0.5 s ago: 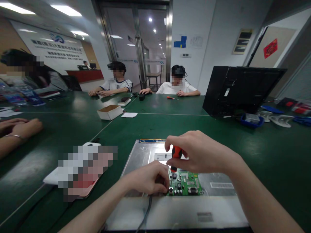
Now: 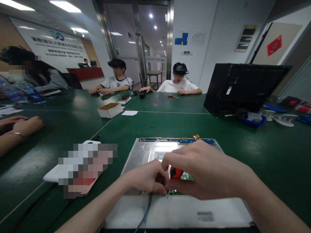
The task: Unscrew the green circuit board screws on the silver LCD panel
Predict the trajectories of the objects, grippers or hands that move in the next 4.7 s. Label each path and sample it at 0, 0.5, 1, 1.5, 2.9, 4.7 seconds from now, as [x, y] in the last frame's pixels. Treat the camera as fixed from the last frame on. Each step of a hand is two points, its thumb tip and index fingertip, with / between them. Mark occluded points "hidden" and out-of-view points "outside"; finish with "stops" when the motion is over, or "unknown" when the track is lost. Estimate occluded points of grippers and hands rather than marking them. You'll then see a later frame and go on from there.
orange and black screwdriver: [174, 176] [171, 176] [169, 176] [168, 178] [171, 175] [169, 174]
right hand: [171, 183]/[173, 179] [168, 183]/[169, 179] [166, 184]/[167, 179] [169, 187]/[165, 181] [167, 182]/[170, 178] [165, 181]/[167, 176]

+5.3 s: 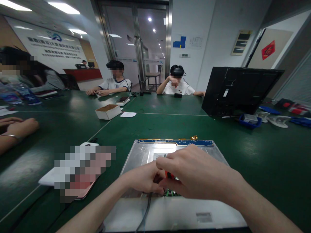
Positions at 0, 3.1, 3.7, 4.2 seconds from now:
right hand: [164, 181]/[166, 177] [168, 187]/[166, 180] [168, 188]/[166, 179] [165, 184]/[166, 177]

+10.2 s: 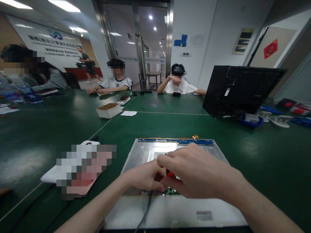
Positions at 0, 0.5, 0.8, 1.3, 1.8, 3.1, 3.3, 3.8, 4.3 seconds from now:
right hand: [167, 180]/[168, 176] [166, 180]/[168, 176] [171, 187]/[167, 179] [171, 189]/[167, 179] [171, 190]/[167, 180] [165, 183]/[167, 179] [164, 179]/[169, 178] [162, 182]/[169, 177] [163, 189]/[164, 178]

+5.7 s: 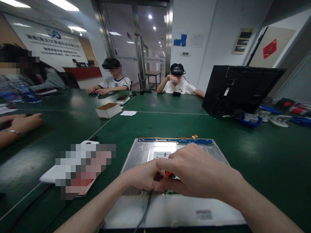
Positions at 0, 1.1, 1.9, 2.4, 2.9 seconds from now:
right hand: [161, 184]/[165, 178] [160, 186]/[165, 179] [167, 182]/[166, 175] stops

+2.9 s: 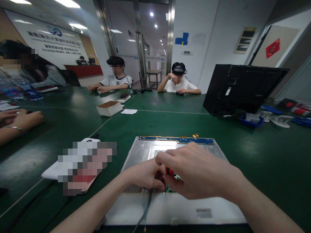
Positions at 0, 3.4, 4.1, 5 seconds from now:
right hand: [167, 178]/[166, 173] [162, 185]/[165, 176] [167, 181]/[167, 176] [166, 175]/[169, 171]

